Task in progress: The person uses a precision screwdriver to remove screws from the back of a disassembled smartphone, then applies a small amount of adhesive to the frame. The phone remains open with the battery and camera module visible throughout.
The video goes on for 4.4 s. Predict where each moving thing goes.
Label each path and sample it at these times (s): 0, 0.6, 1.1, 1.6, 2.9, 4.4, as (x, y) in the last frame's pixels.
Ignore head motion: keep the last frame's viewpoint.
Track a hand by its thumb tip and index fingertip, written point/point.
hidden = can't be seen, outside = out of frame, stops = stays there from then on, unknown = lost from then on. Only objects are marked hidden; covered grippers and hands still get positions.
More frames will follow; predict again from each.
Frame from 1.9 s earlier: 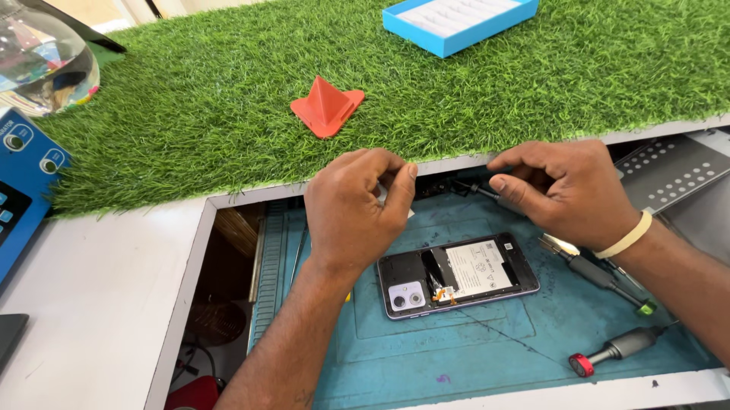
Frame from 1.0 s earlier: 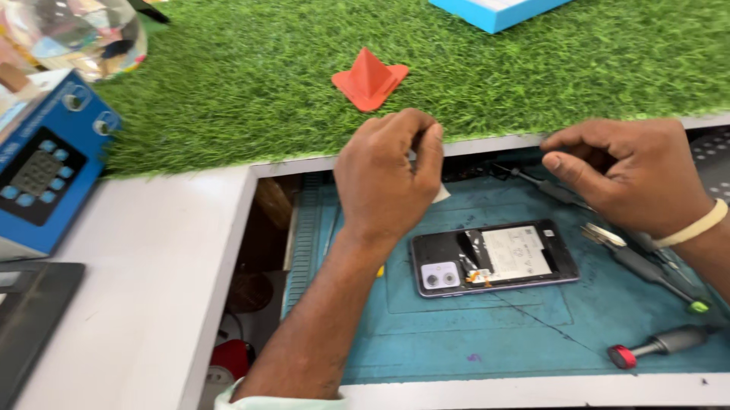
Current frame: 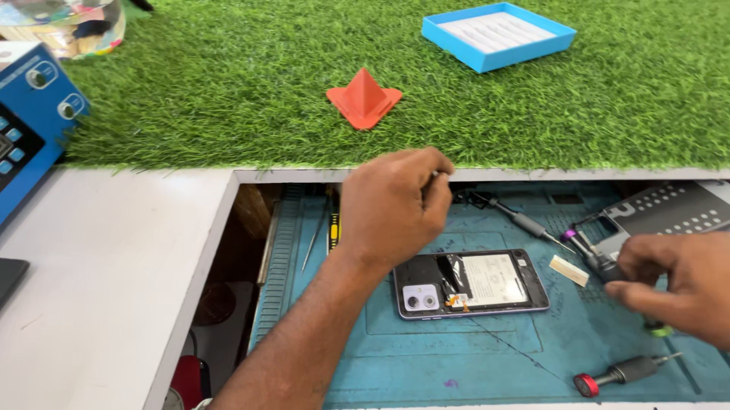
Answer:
grey precision screwdriver with green cap: (622, 287) (597, 305) (605, 291) (525, 227) (481, 277) (474, 267)
left hand: (441, 178)/(444, 175) (443, 197)/(445, 195) (439, 213)/(440, 213) (466, 236)/(488, 219) (427, 253)/(433, 247) (423, 236)/(428, 234)
right hand: (610, 290)/(626, 278) (587, 293)/(597, 283) (617, 313)/(609, 286) (540, 236)/(539, 215) (458, 282)/(478, 234) (468, 282)/(476, 239)

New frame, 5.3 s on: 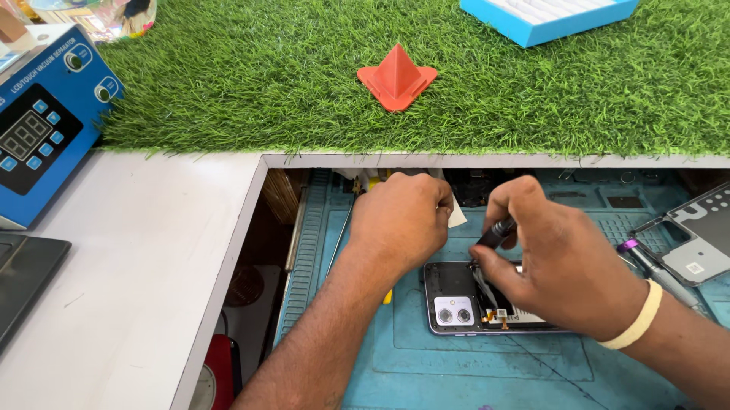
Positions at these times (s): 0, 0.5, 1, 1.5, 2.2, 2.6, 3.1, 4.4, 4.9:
grey precision screwdriver with green cap: (496, 233) (498, 229) (499, 224) (495, 230) (502, 224) (505, 221) (496, 228) (455, 213) (461, 218)
left hand: (440, 213)/(445, 210) (441, 212)/(445, 208) (442, 212)/(442, 209) (445, 212)/(444, 208) (446, 210)/(447, 208) (443, 210)/(447, 209) (446, 195)/(444, 195) (410, 145)/(412, 131) (416, 146)/(417, 129)
right hand: (476, 256)/(495, 207) (478, 251)/(497, 203) (474, 247)/(497, 195) (486, 250)/(498, 201) (482, 248)/(505, 200) (486, 243)/(509, 195) (490, 244)/(502, 200) (440, 236)/(452, 182) (444, 240)/(458, 194)

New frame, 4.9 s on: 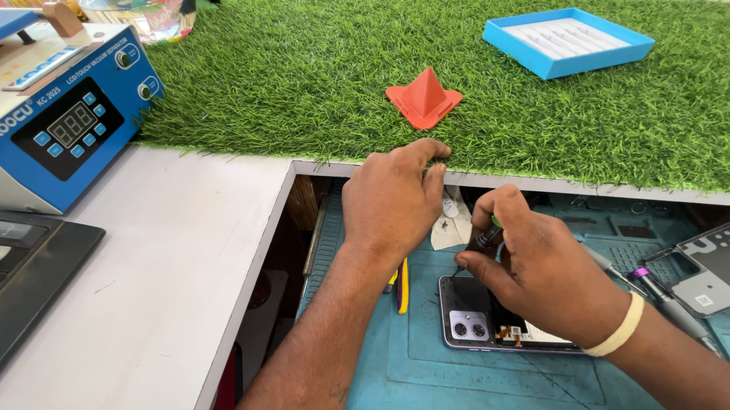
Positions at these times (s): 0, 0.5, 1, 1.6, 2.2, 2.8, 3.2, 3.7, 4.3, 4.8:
grey precision screwdriver with green cap: (484, 240) (473, 252) (477, 246) (478, 243) (482, 242) (477, 249) (487, 237) (483, 240) stops
right hand: (465, 260)/(482, 217) (473, 273)/(473, 228) (459, 270)/(472, 225) (473, 268)/(473, 225) (462, 264)/(476, 222) (465, 273)/(465, 231) (465, 255)/(481, 211) (476, 263)/(480, 219) (466, 265)/(481, 225) (468, 261)/(485, 225)

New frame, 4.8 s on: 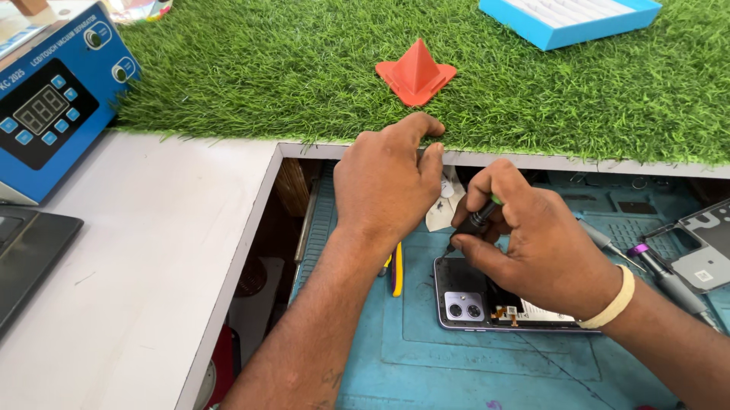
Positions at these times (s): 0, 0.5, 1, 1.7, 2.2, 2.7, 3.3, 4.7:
grey precision screwdriver with green cap: (474, 223) (473, 227) (465, 235) (460, 231) (465, 224) (459, 232) (476, 229) (479, 233)
right hand: (460, 242)/(477, 204) (454, 247)/(472, 212) (459, 257)/(464, 217) (455, 250)/(452, 215) (444, 243)/(459, 206) (457, 253)/(452, 219) (471, 251)/(466, 218) (465, 260)/(471, 224)

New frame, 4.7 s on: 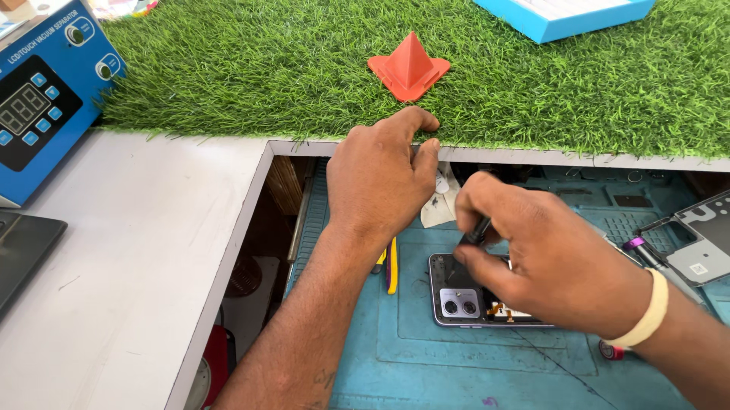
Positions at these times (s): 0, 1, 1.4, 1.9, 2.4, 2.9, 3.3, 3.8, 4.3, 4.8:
grey precision screwdriver with green cap: (476, 232) (477, 230) (478, 231) (468, 245) (477, 245) (504, 241) (506, 243) (502, 251) (509, 241) (506, 250)
right hand: (462, 260)/(467, 224) (447, 252)/(462, 206) (454, 251)/(466, 208) (457, 264)/(451, 228) (485, 260)/(471, 229) (504, 271)/(503, 236) (485, 267)/(502, 230) (506, 275)/(499, 241) (489, 262)/(503, 221) (500, 273)/(495, 239)

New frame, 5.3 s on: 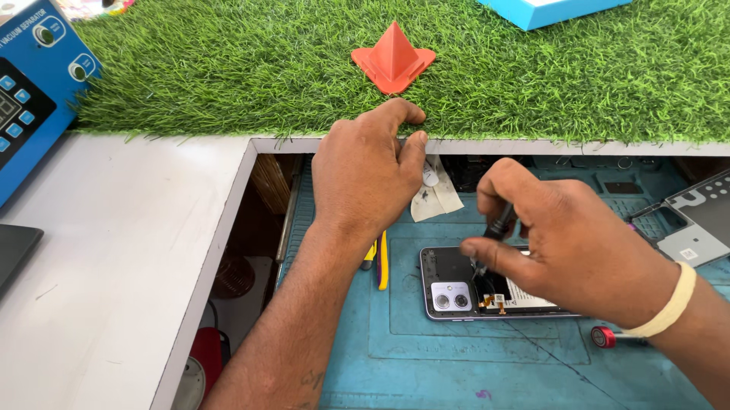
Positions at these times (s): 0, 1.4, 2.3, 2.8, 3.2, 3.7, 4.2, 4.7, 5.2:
grey precision screwdriver with green cap: (498, 228) (493, 258) (495, 272) (501, 253) (503, 254) (499, 269) (500, 265) (499, 265) (468, 272)
right hand: (476, 253)/(488, 207) (490, 289)/(481, 254) (490, 304)/(486, 263) (481, 288)/(491, 238) (479, 288)/(491, 239) (487, 301)/(494, 254) (501, 294)/(495, 252) (497, 290)/(488, 252) (461, 294)/(476, 256)

